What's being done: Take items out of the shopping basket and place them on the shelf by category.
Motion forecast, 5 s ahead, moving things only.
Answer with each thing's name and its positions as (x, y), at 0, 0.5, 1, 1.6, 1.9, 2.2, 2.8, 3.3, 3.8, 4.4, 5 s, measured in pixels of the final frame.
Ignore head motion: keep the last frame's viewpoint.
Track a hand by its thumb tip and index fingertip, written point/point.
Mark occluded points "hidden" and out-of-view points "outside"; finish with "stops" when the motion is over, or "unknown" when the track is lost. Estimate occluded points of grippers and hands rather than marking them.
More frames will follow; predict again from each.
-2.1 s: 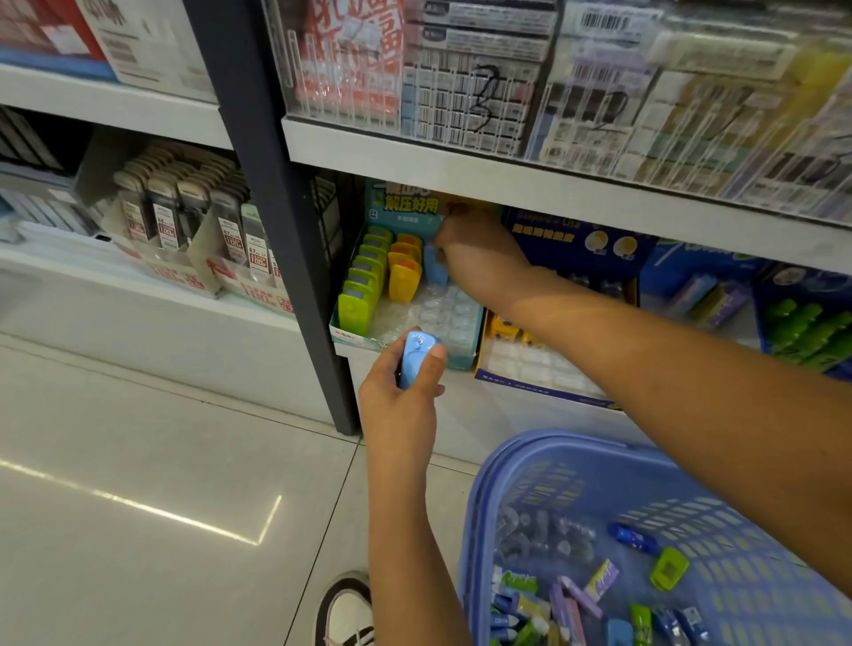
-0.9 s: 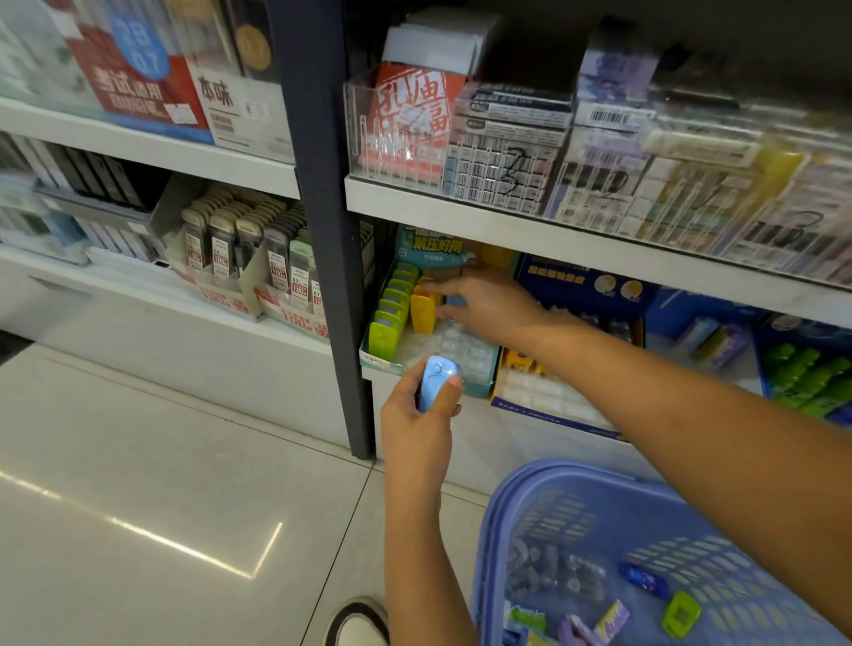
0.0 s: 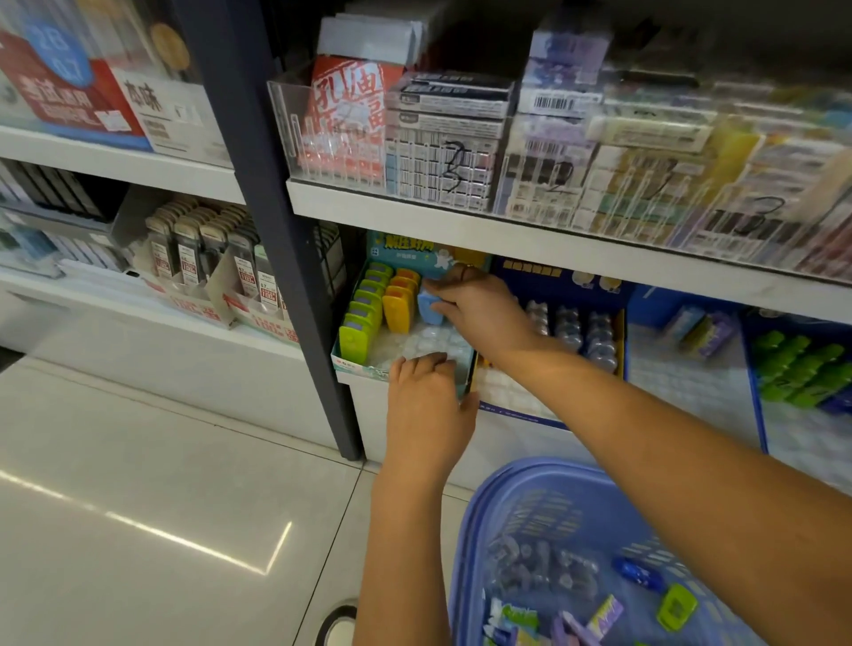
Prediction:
light blue flat eraser: outside outside outside (628, 623) (591, 616) (565, 608) (593, 532) (554, 462) (421, 397) (397, 394) (392, 394)
orange-yellow flat eraser: hidden hidden outside outside outside outside outside (625, 603) (451, 317) (413, 309) (394, 321)
left hand: (475, 381)/(455, 351) (472, 364)/(460, 343) (607, 591)/(594, 603) (581, 613)/(587, 637) (581, 596)/(589, 610) (579, 594)/(575, 596) (605, 515)/(608, 540) (567, 462)/(568, 458) (429, 390)/(425, 380) (403, 385)/(401, 382) (398, 384)/(394, 380)
right hand: (434, 304)/(425, 280) (435, 304)/(425, 265) outside/(643, 636) (627, 644)/(634, 634) (618, 638)/(612, 616) outside outside (625, 593)/(619, 591) (451, 322)/(447, 289) (419, 308)/(412, 277) (399, 320)/(391, 293)

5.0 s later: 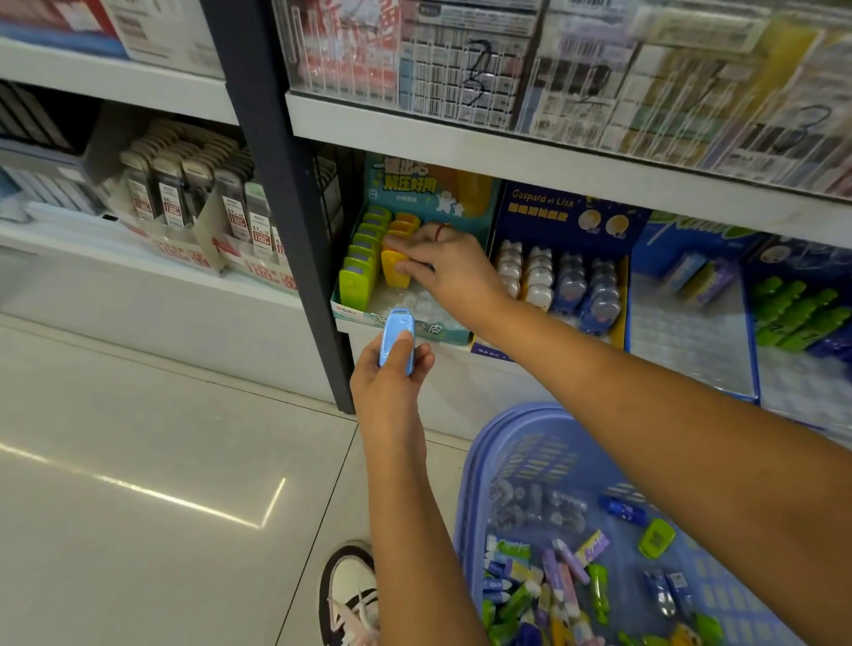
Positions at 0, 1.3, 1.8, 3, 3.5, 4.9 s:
light blue flat eraser: (397, 340) (435, 280) (440, 262) (429, 264) stops
blue eraser with clear cap: (660, 593) (660, 593) (660, 593) (660, 593) (660, 593) (594, 368)
blue eraser with clear cap: (682, 593) (682, 593) (682, 593) (682, 593) hidden (698, 391)
left hand: (402, 330)/(398, 326) (477, 319)/(444, 275) (456, 323)/(441, 299) (485, 297)/(480, 297) (607, 599)/(596, 567) (603, 350)/(601, 375)
right hand: (401, 266)/(392, 238) (450, 250)/(431, 239) (449, 266)/(444, 246) (492, 281)/(482, 257) (670, 602)/(674, 567) (701, 345)/(653, 367)

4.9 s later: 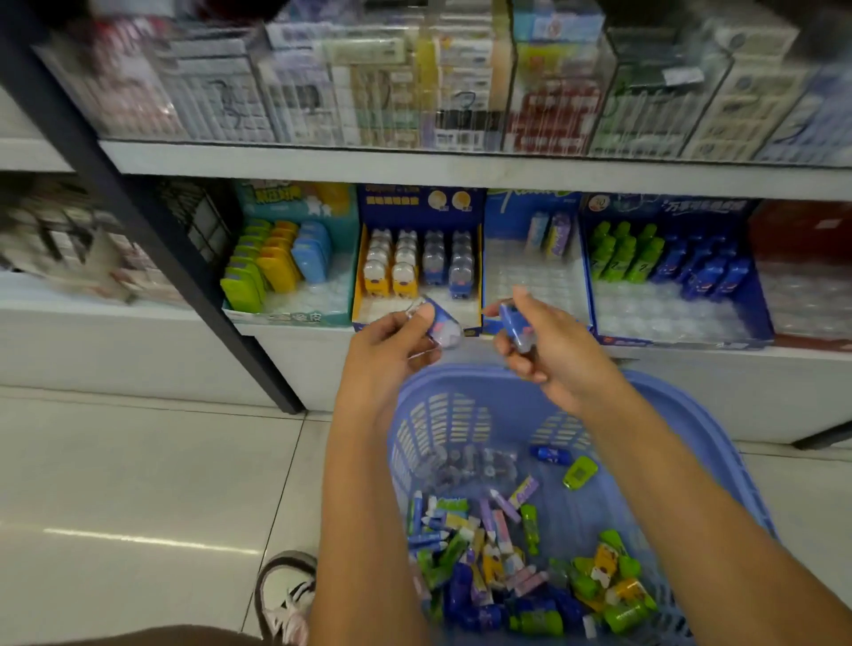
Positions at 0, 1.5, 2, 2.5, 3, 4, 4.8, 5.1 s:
blue eraser with clear cap: (438, 324) (399, 314) (411, 297) (447, 283) (464, 294) (457, 293) stops
blue eraser with clear cap: (516, 326) (432, 275) (440, 265) (436, 274) (432, 283) stops
lime green flat eraser: (612, 541) (612, 541) (612, 541) (612, 541) (612, 541) hidden (534, 495) (509, 485)
left hand: (430, 306)/(433, 327) (390, 321)/(391, 317) (404, 304)/(404, 296) (444, 308)/(432, 280) (457, 331)/(454, 313) (522, 593)/(519, 545) (547, 513)/(544, 525) (525, 505)/(524, 506)
right hand: (514, 288)/(484, 314) (434, 277)/(432, 257) (432, 268)/(434, 260) (451, 268)/(455, 249) (461, 292)/(457, 279) (604, 591)/(586, 552) (533, 489)/(535, 497) (592, 484)/(573, 452)

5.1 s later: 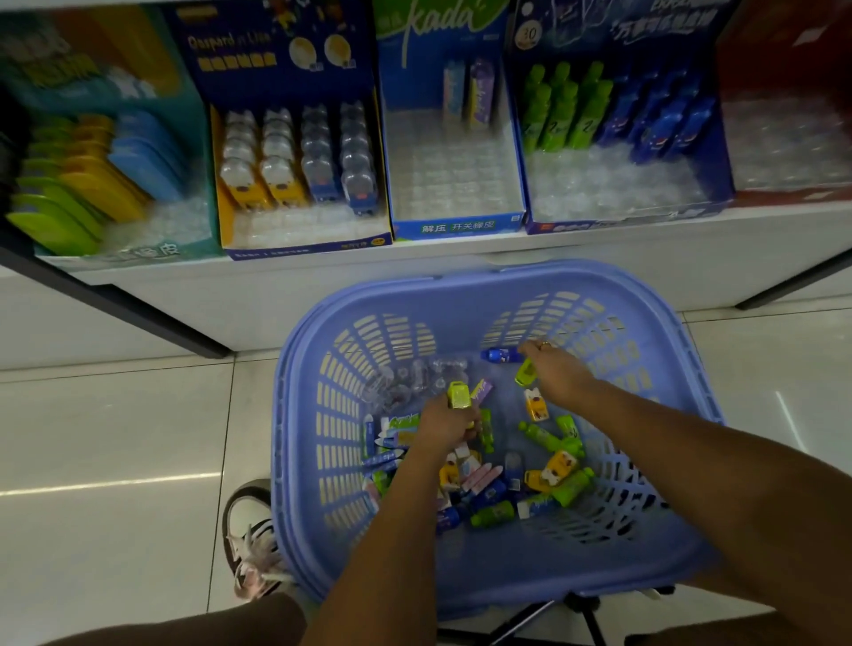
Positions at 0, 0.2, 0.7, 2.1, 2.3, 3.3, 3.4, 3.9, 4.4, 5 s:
lime green flat eraser with barcode: (527, 373) (525, 380) (482, 338) (174, 136) (178, 134) stops
lime green flat eraser: (459, 396) (455, 399) (418, 362) (104, 287) (119, 286) (115, 238) (103, 225) (150, 126) (182, 146) (187, 156)
left hand: (476, 412)/(475, 414) (474, 413)/(471, 415) (442, 337)/(445, 354) (137, 273)/(144, 261) (148, 274)/(155, 258) (120, 232)/(118, 222) (113, 224)/(108, 215) (60, 212)/(0, 184) (70, 219)/(29, 200) (183, 236)/(180, 224)
right hand: (544, 379)/(525, 349) (548, 382)/(529, 354) (486, 332)/(478, 343) (182, 134)/(169, 100) (184, 131)/(175, 102) (149, 137)/(141, 91) (122, 173)/(132, 157) (156, 106)/(148, 76) (186, 131)/(189, 120) (184, 125)/(180, 111)

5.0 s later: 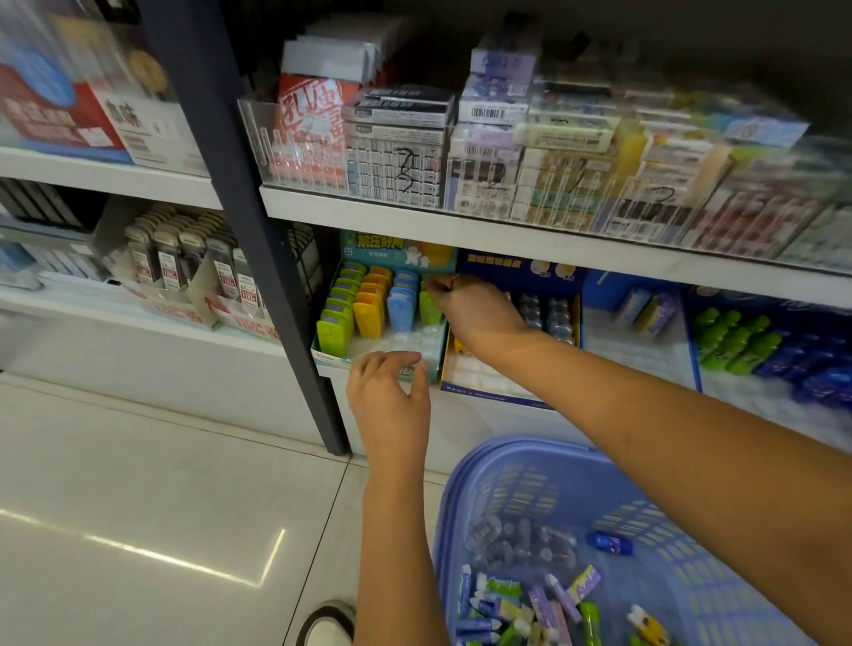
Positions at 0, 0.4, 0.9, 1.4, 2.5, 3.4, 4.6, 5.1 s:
purple and yellow stick eraser: (583, 585) (583, 585) (583, 585) (595, 599) (729, 481) (661, 323) stops
purple and yellow stick eraser: (562, 598) (562, 598) (562, 598) (562, 598) (655, 497) (635, 401) (671, 329) (665, 334)
left hand: (418, 363)/(416, 353) (464, 367)/(474, 386) outside/(547, 638) (544, 588)/(533, 573) (651, 495)/(656, 498) (630, 397)/(640, 401) (683, 425)/(649, 373) (683, 421)/(653, 377)
right hand: (441, 289)/(433, 277) (492, 329)/(488, 314) (640, 626)/(612, 587) (611, 598)/(599, 578) (746, 483)/(728, 453) (668, 320)/(662, 307) (679, 327)/(674, 317) (674, 328)/(667, 318)

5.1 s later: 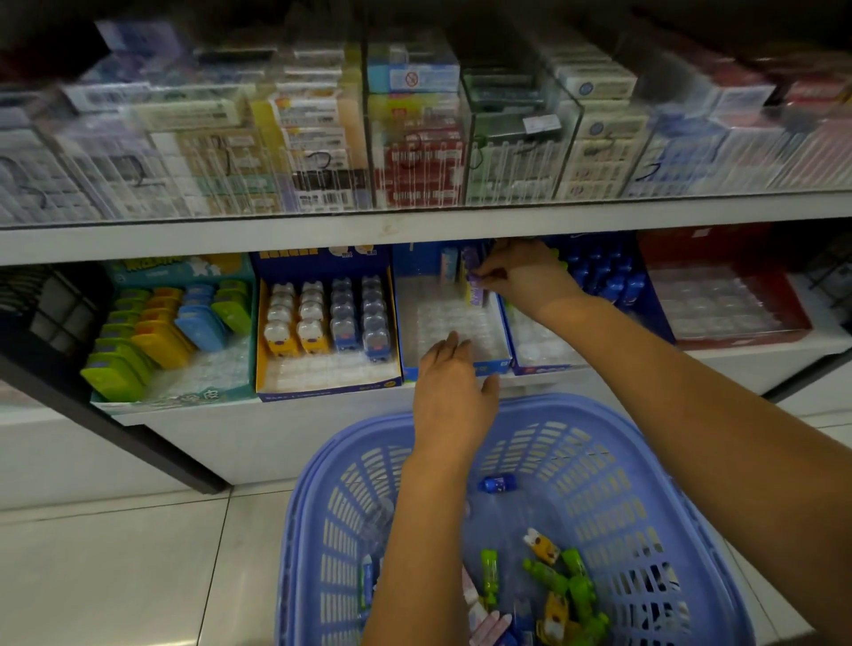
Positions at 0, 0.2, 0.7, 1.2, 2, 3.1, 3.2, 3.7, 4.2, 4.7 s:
blue bottle-shaped eraser: (498, 484) (498, 484) (498, 484) (498, 496) (451, 507) (508, 461) (516, 444) (555, 404) (551, 382) (550, 366)
blue bottle-shaped eraser: hidden hidden hidden (505, 642) hidden (555, 446) (564, 423) (621, 292) (588, 293) (585, 294)
left hand: (493, 364)/(467, 330) (491, 362)/(493, 380) (475, 610)/(468, 594) (451, 560)/(456, 580) (460, 502)/(465, 507) (544, 459)/(546, 466) (552, 441)/(554, 445) (553, 354)/(572, 380) (542, 366)/(573, 368) (555, 372)/(559, 348)
right hand: (478, 279)/(476, 269) (487, 316)/(501, 321) (521, 505)/(503, 472) (518, 501)/(509, 478) outside/(505, 636) (544, 417)/(557, 431) (557, 400)/(567, 408) (620, 283)/(632, 274) (585, 288)/(595, 272) (569, 291)/(588, 269)

